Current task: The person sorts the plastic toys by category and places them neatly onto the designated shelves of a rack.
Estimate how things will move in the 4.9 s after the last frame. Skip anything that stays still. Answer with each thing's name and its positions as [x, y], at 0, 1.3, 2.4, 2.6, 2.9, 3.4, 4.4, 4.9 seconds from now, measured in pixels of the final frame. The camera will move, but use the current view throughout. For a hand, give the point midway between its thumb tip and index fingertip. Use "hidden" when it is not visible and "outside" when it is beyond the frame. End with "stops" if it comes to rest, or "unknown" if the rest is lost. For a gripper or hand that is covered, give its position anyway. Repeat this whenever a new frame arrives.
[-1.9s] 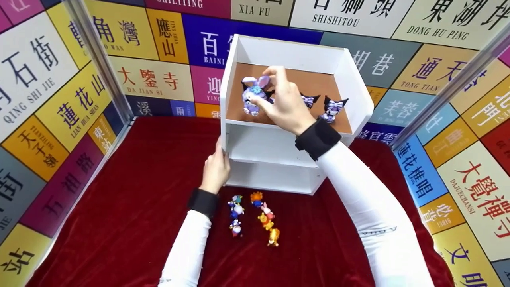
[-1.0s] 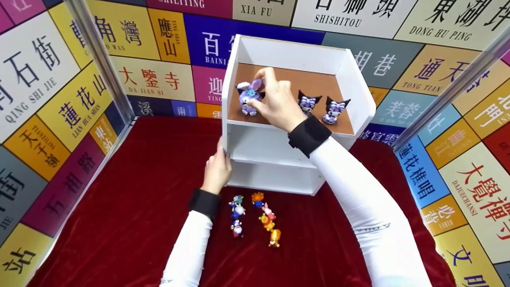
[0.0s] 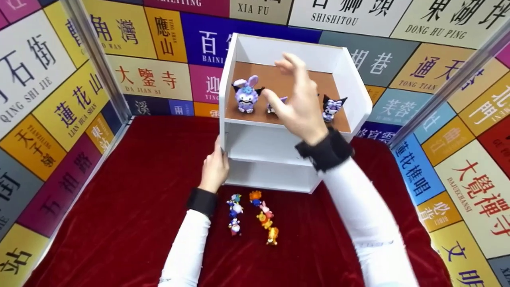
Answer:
orange Tigger figurine: [273, 235] [273, 235] [284, 209] [292, 196] [298, 189] [299, 183] [310, 161] [309, 152]
right hand: [279, 72] [274, 223] [288, 202] [296, 187] [302, 179] [307, 174] [317, 151] [314, 145]

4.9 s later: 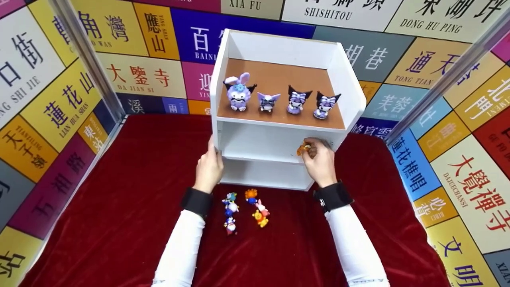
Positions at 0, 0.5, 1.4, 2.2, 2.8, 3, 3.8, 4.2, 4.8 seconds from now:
yellow Winnie the Pooh figurine: [261, 218] [261, 218] [261, 218] [261, 218] [257, 219] [257, 220] [270, 196] [274, 191] [284, 161]
right hand: [309, 142] [305, 143] [309, 143] [276, 190] [263, 216] [264, 217] [272, 191] [275, 186] [285, 157]

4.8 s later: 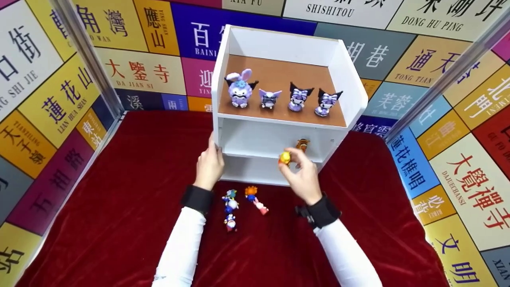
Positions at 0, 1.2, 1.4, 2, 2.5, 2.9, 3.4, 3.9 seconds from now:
yellow Winnie the Pooh figurine: [284, 159] [282, 143] stops
right hand: [286, 154] [284, 138] [284, 139] [284, 138] [284, 136] [284, 142] [267, 185] [264, 203]

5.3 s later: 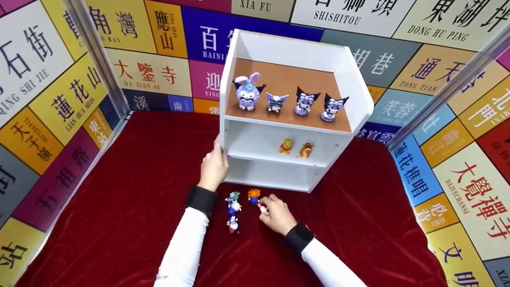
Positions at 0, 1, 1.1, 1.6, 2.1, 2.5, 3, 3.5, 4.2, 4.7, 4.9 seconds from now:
pink Piglet figurine: [264, 209] [277, 184] [278, 182] [281, 173] [277, 169] [277, 159] [267, 149] [266, 143] stops
right hand: [266, 206] [276, 177] [277, 176] [287, 166] [282, 162] [281, 151] [272, 141] [269, 135] [269, 134] [269, 133] [272, 138]

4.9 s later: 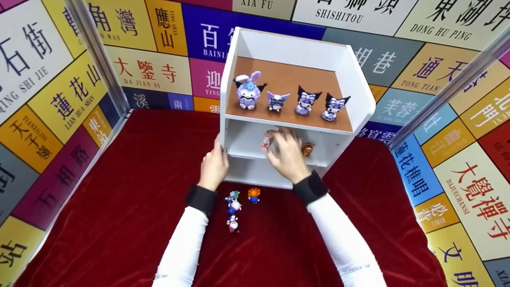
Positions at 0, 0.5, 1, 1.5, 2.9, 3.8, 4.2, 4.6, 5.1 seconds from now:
orange-haired figurine in blue: [253, 195] [253, 195] [254, 194] [254, 195] [268, 192] [281, 176] [291, 174] stops
right hand: [273, 138] [264, 184] [260, 189] [259, 192] [266, 192] [282, 172] [290, 169] [292, 171] [293, 173]

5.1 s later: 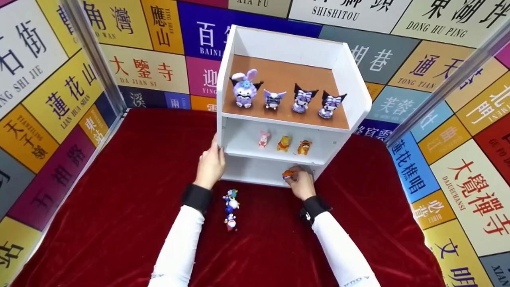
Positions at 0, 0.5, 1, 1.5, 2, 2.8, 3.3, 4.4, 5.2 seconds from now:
red, white and blue figurine: [230, 222] [230, 222] [230, 222] [230, 222] [230, 222] [232, 227] [234, 224] [272, 186] [278, 186]
right hand: [291, 172] [291, 173] [290, 172] [293, 170] [283, 172] [237, 221] [236, 218] [268, 179] [273, 178]

